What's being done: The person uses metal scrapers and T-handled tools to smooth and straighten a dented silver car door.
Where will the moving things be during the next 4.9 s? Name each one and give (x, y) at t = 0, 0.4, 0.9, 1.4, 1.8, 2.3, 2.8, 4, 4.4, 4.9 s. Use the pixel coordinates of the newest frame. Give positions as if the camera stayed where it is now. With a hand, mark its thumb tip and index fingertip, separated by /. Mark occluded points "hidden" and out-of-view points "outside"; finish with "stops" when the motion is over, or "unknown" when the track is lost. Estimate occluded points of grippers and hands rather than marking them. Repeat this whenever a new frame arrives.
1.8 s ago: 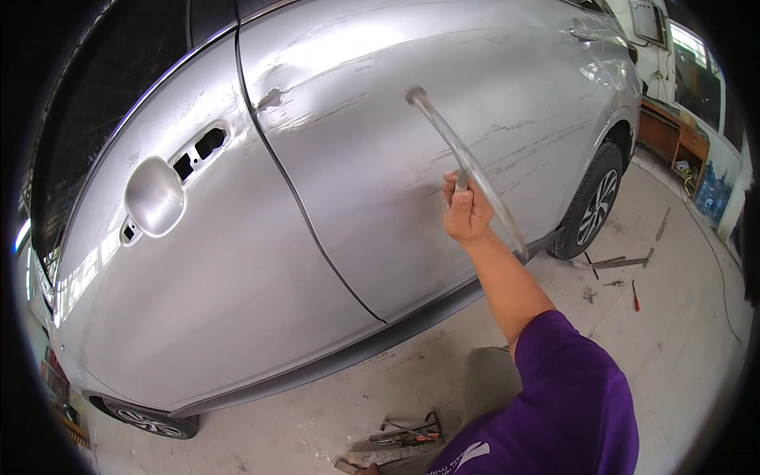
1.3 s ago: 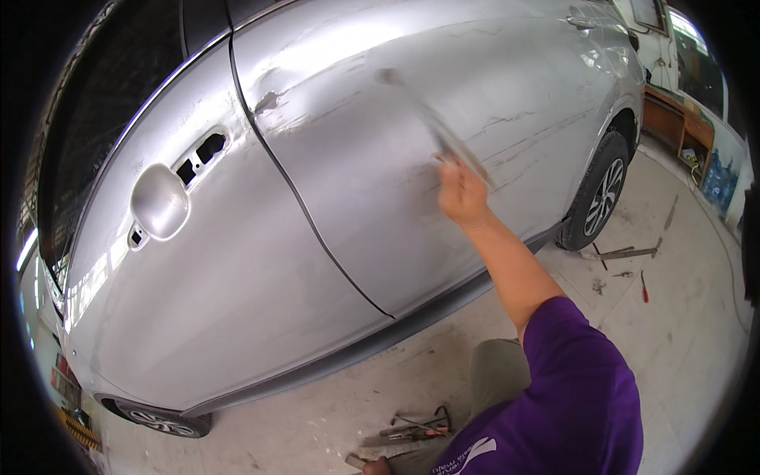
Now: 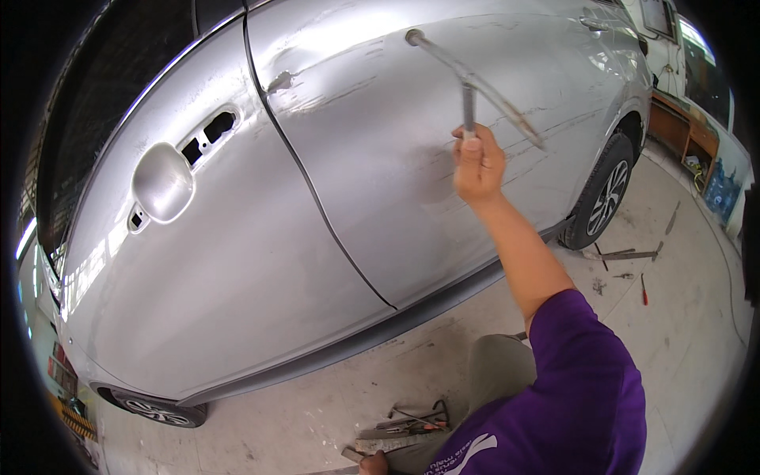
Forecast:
T-shaped metal pick hammer: (468, 93) (455, 66) (441, 79) (418, 127) (443, 146) (451, 137) (423, 126) (381, 102) (432, 113) (370, 108)
right hand: (458, 128)/(447, 127) (462, 125)/(449, 127) (456, 125)/(446, 129) (446, 163)/(441, 159) (436, 164)/(434, 159) (428, 159)/(430, 158) (427, 159)/(427, 162) (414, 146)/(421, 149) (402, 150)/(414, 155) (402, 148)/(411, 150)

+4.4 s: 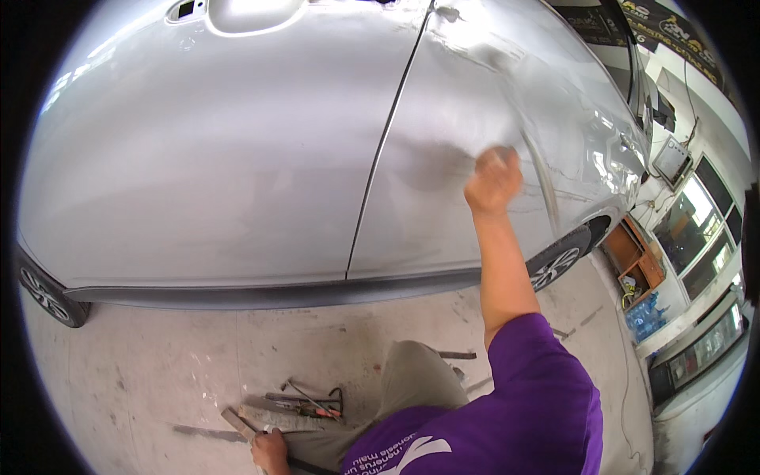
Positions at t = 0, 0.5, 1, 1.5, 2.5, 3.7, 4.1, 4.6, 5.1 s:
T-shaped metal pick hammer: (518, 125) (468, 86) (457, 87) (480, 120) (469, 119) (334, 365) (355, 379) stops
left hand: (274, 432)/(266, 436) (274, 433)/(266, 436) (277, 433)/(268, 438) (279, 430)/(267, 436) (277, 434)/(265, 439) (282, 429)/(271, 437) (314, 473)/outside outside outside
right hand: (480, 134)/(474, 144) (474, 132)/(471, 139) (475, 137)/(470, 144) (483, 150)/(479, 153) (479, 152)/(475, 160) (354, 373)/(355, 373) (386, 392)/(380, 393) (502, 338)/(495, 334) (632, 206)/(639, 196)

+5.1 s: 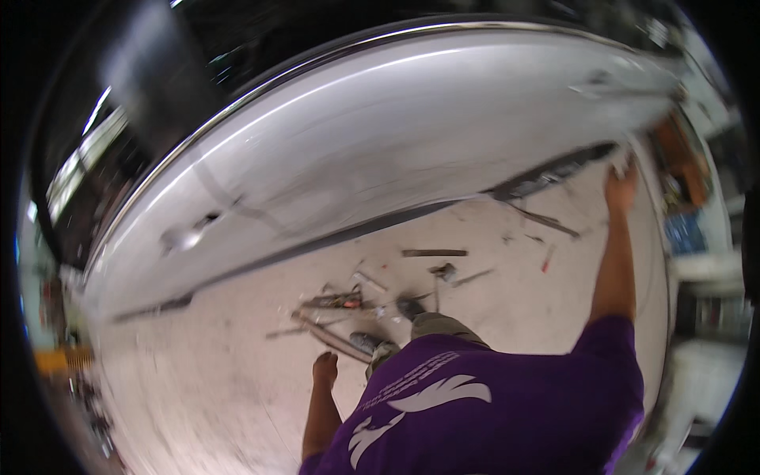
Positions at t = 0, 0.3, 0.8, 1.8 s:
dented silver rear car door: (398, 137) (398, 137) (408, 121) (456, 154)
left hand: (336, 358)/(331, 354) (354, 378)/(349, 373) (360, 423)/(354, 422) (378, 414)/(371, 410)
right hand: (608, 165)/(626, 153) (598, 113)/(603, 87) (578, 87)/(582, 69) (607, 154)/(625, 140)

